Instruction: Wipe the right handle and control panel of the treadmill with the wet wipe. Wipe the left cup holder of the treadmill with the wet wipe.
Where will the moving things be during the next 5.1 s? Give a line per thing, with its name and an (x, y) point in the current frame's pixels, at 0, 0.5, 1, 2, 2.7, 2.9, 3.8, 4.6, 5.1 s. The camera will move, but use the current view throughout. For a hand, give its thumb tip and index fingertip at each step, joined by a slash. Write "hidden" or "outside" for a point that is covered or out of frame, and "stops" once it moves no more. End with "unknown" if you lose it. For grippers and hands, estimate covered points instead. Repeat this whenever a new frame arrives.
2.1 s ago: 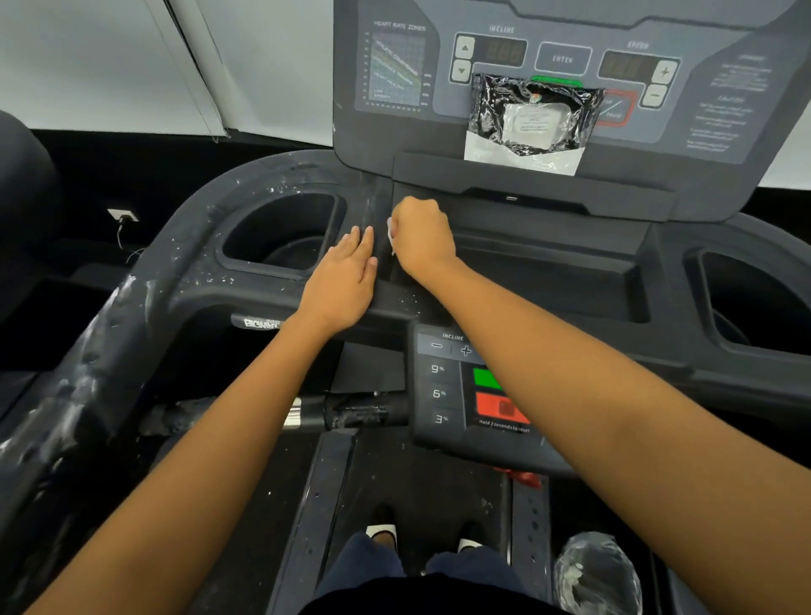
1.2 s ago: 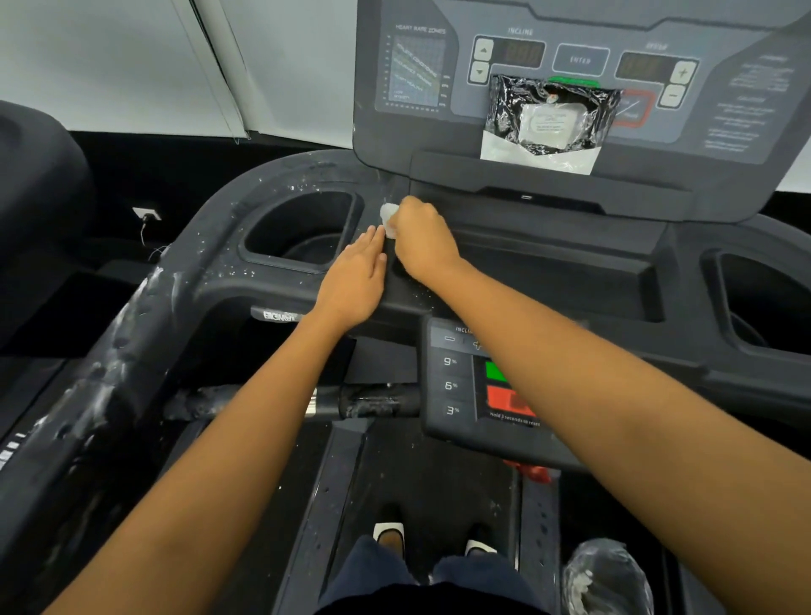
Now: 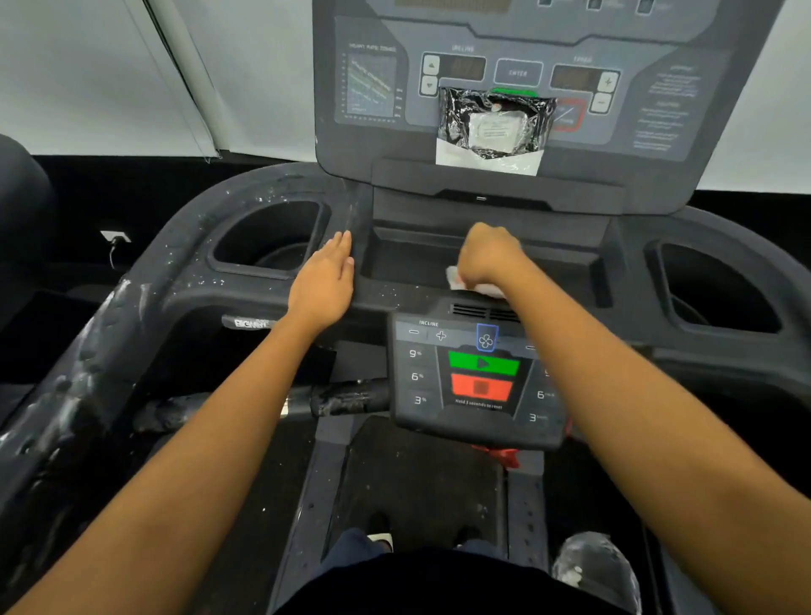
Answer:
white wet wipe: (459, 279) (374, 290) (368, 301) (353, 262) (332, 267) (339, 252) (357, 223) (347, 190) (326, 173)
left hand: (347, 256)/(342, 229) (347, 257)/(342, 229) (346, 258)/(342, 230) (288, 263)/(285, 283) (279, 258)/(272, 285) (277, 259)/(279, 286) (282, 253)/(276, 283) (231, 223)/(226, 197) (244, 226)/(231, 192)
right hand: (466, 277)/(475, 267) (388, 277)/(389, 282) (376, 285)/(377, 288) (296, 286)/(333, 251) (288, 300)/(304, 256) (290, 283)/(314, 245) (293, 224)/(333, 217) (269, 169)/(317, 156) (262, 170)/(299, 168)

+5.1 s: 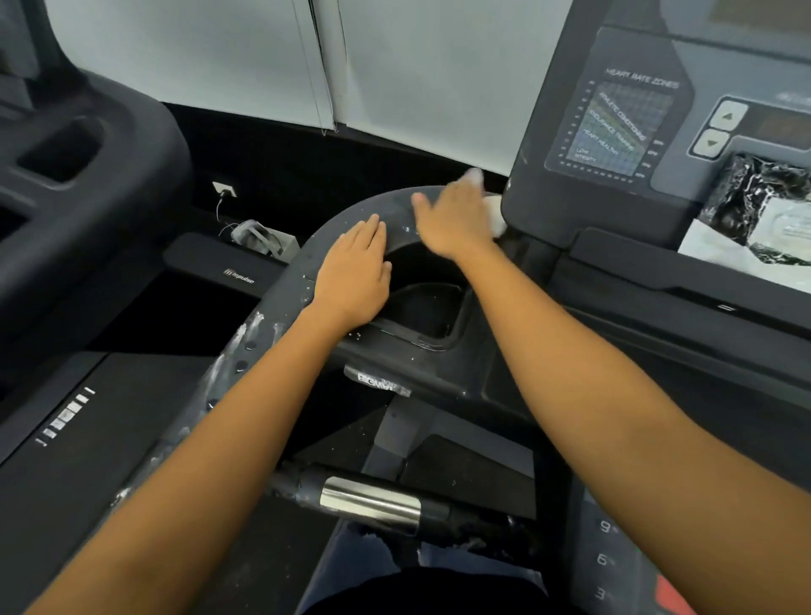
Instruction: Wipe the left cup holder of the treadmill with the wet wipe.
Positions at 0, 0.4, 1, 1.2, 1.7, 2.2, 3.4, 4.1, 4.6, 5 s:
white wet wipe: (489, 208) (490, 201) (475, 226) (451, 227) (392, 228) (382, 218) (352, 202) (308, 246) (344, 260) (372, 236)
left hand: (386, 261)/(378, 217) (374, 259)/(353, 217) (373, 259)/(352, 215) (366, 262)/(354, 225) (368, 257)/(352, 220) (361, 252)/(353, 217) (307, 267)/(300, 269) (278, 288)/(280, 299) (290, 289)/(282, 291) (303, 283)/(292, 269)
right hand: (418, 196)/(455, 193) (424, 199)/(465, 181) (431, 228)/(428, 227) (379, 236)/(373, 238) (415, 230)/(405, 222) (407, 218)/(399, 218) (334, 217)/(341, 213) (317, 271)/(316, 249) (361, 269)/(363, 266) (395, 237)/(394, 237)

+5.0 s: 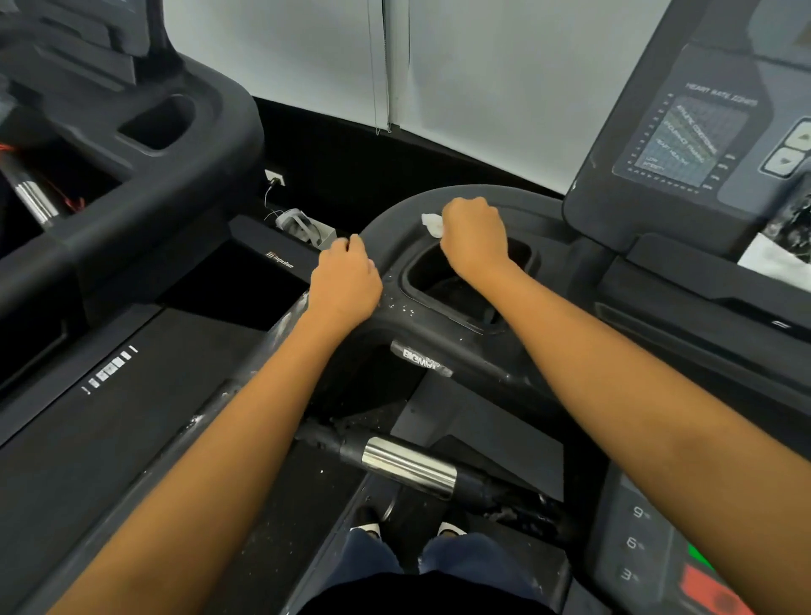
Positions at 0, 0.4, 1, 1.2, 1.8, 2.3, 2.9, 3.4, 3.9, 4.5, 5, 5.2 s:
white wet wipe: (433, 224) (480, 257) (457, 270) (451, 274) (432, 285) (469, 238) (421, 285) (452, 279) (394, 343) (396, 335) (453, 370) (408, 350)
left hand: (366, 259)/(356, 247) (405, 234)/(401, 207) (412, 241)/(406, 218) (411, 244)/(408, 221) (414, 243)/(415, 225) (411, 247)/(413, 229) (413, 248)/(414, 230) (427, 261)/(435, 244) (385, 291)/(380, 246) (359, 310)/(358, 259) (344, 310)/(331, 269) (345, 307)/(332, 268)
right hand: (455, 227)/(453, 228) (493, 234)/(479, 242) (477, 294)/(471, 291) (475, 292)/(466, 287) (430, 283)/(431, 289) (461, 244)/(458, 241) (418, 285)/(421, 293) (450, 276)/(458, 279) (396, 374)/(399, 314) (408, 345)/(428, 286) (470, 370)/(489, 312) (423, 352)/(443, 298)

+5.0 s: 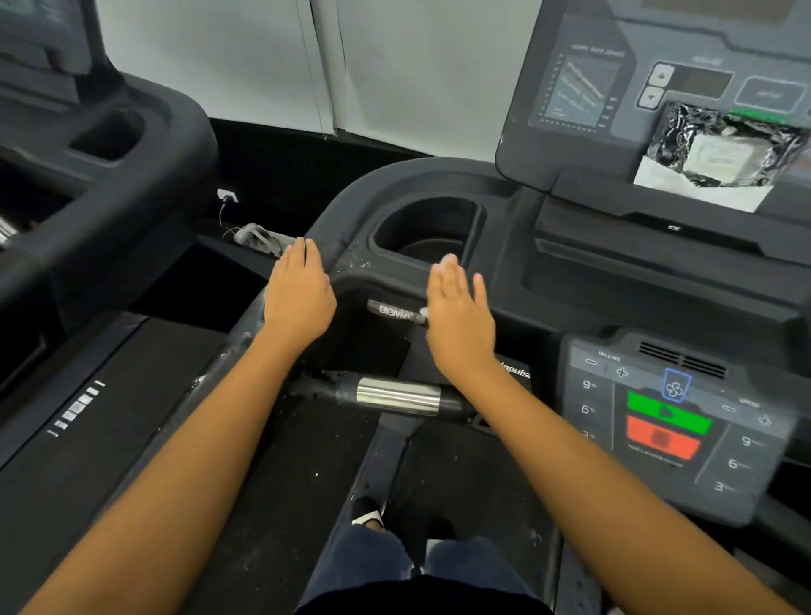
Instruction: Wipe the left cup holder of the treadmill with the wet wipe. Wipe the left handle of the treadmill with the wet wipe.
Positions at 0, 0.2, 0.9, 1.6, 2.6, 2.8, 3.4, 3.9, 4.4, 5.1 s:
white wet wipe: (424, 312) (383, 300) (336, 236) (287, 273) (330, 229) (287, 275) (287, 282) (280, 289) (245, 353) (307, 369)
left hand: (321, 275)/(303, 241) (321, 272)/(304, 239) (295, 258)/(298, 241) (244, 274)/(267, 259) (247, 293)/(266, 295) (251, 288)/(269, 296) (208, 342)/(224, 338) (185, 363)/(209, 345) (199, 350)/(216, 334) (286, 355)/(301, 338)
right hand: (440, 310)/(447, 255) (396, 300)/(406, 250) (348, 246)/(359, 204) (299, 277)/(293, 251) (330, 235)/(345, 204) (292, 284)/(283, 250) (296, 287)/(278, 259) (294, 293)/(274, 269) (245, 364)/(251, 310) (297, 357)/(302, 372)

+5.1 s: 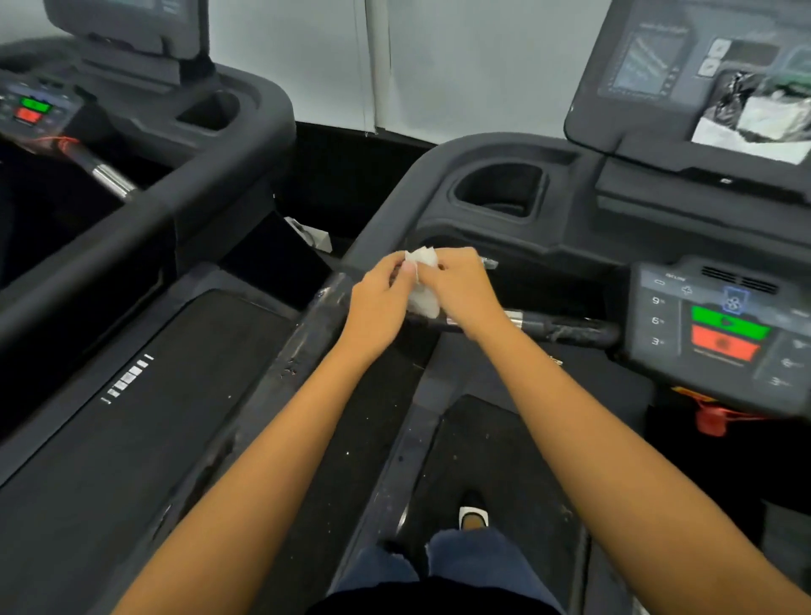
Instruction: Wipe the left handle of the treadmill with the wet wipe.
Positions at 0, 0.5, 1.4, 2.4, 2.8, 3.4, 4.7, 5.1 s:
white wet wipe: (422, 279) (466, 292) (484, 316) (442, 304) (452, 313) (446, 311) (401, 315) (410, 307)
left hand: (410, 262)/(415, 256) (432, 268)/(443, 275) (430, 253)/(430, 265) (453, 322)/(447, 306) (436, 297)/(429, 317) (442, 302)/(439, 305) (426, 312)/(426, 316) (421, 297)/(419, 306)
right hand: (415, 268)/(416, 283) (476, 265)/(466, 265) (509, 283)/(546, 309) (525, 287)/(551, 330) (520, 288)/(548, 329) stops

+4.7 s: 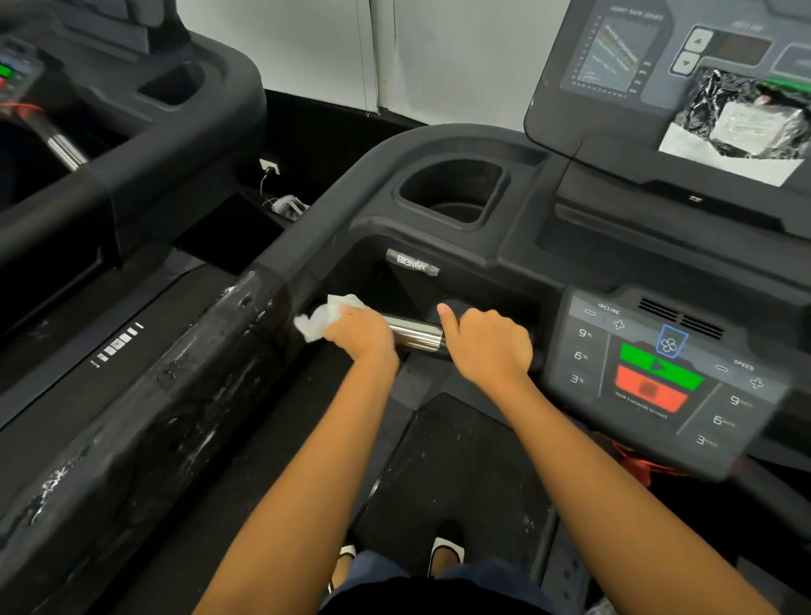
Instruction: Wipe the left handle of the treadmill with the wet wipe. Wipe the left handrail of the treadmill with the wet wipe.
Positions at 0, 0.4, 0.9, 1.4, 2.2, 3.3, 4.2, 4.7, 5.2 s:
white wet wipe: (326, 317) (336, 310) (421, 346) (422, 354) (511, 388) (494, 383) (486, 354) (217, 300) (285, 241)
left hand: (350, 317)/(358, 320) (345, 301)/(350, 308) (435, 333)/(440, 352) (403, 343)/(365, 330) (511, 341)/(495, 359) (526, 336)/(510, 355) (461, 313)/(478, 336) (258, 204)/(268, 201) (354, 239)/(347, 197)
right hand: (444, 303)/(470, 350) (448, 304)/(470, 346) (478, 278)/(475, 301) (501, 277)/(495, 295) (536, 266)/(516, 279) (557, 281)/(547, 287) (547, 287)/(539, 290) (392, 308)/(393, 299) (383, 299)/(391, 296)

